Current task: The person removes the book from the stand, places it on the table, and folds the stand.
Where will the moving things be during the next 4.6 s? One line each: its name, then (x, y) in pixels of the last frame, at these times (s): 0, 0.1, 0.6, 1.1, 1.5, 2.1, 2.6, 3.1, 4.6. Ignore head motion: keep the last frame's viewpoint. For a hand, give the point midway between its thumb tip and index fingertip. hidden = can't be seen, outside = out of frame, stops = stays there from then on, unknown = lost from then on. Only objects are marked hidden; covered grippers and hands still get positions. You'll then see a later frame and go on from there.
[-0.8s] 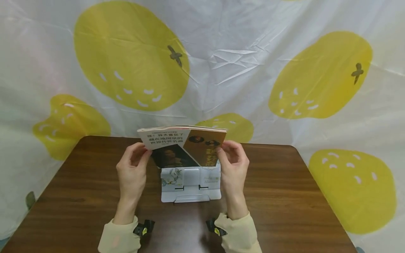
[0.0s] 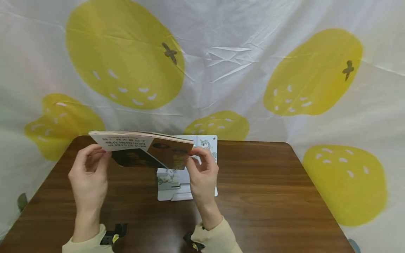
Da Vinci art book: (147, 153) (138, 155) (109, 163) (94, 172) (96, 175) (110, 172) (114, 175) stops
left hand: (115, 148) (107, 149) (77, 152) (66, 159) (76, 162) (93, 162) (97, 167) (97, 168) (124, 149)
right hand: (191, 153) (184, 154) (154, 160) (137, 164) (136, 161) (142, 151) (144, 155) (141, 159) (174, 145)

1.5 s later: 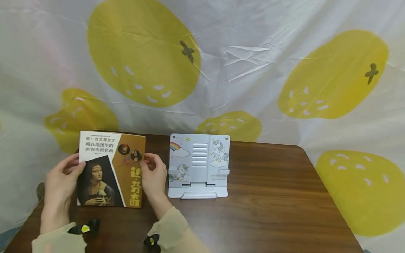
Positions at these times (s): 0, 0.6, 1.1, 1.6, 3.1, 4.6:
Da Vinci art book: (111, 169) (124, 166) (127, 170) stops
left hand: (91, 155) (107, 156) (110, 161) (110, 162) (137, 145) (176, 155)
right hand: (149, 157) (154, 147) (156, 152) (153, 155) (187, 143) (229, 150)

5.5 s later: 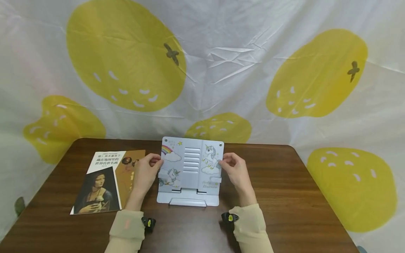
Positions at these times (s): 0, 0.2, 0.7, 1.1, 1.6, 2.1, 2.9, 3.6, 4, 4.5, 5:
white unicorn folding book stand: (190, 172) (191, 173) (192, 174) (192, 173) (192, 172) (190, 172) (188, 164) (193, 170) stops
left hand: (167, 158) (168, 157) (169, 156) (171, 155) (184, 162) (199, 174) (202, 175) (196, 178) (192, 176) (184, 172) (186, 178)
right hand: (222, 158) (223, 159) (224, 162) (225, 162) (222, 167) (221, 170) (210, 179) (206, 184) (214, 174) (209, 168) (204, 170)

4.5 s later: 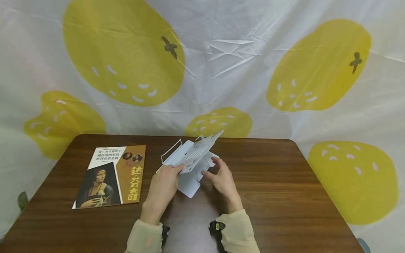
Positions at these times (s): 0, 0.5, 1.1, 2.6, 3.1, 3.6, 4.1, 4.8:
white unicorn folding book stand: (194, 163) (195, 165) (191, 162) (190, 161) (190, 163) (196, 165) (201, 164) (204, 163)
left hand: (184, 167) (187, 172) (179, 164) (174, 151) (178, 154) (195, 166) (211, 176) (198, 166)
right hand: (209, 163) (204, 165) (206, 166) (197, 170) (204, 157) (211, 149) (222, 153) (229, 160)

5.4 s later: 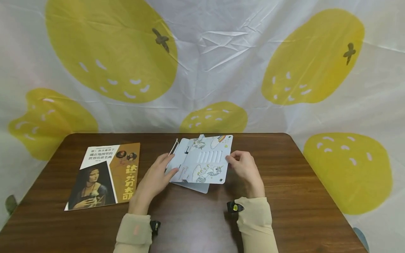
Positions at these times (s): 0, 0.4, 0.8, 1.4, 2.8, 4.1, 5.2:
white unicorn folding book stand: (201, 161) (201, 162) (200, 163) (199, 164) (197, 169) stops
left hand: (180, 159) (177, 157) (175, 157) (173, 158) (169, 162) (178, 160) (180, 162)
right hand: (228, 158) (230, 160) (230, 162) (230, 164) (223, 166) (222, 166) unknown

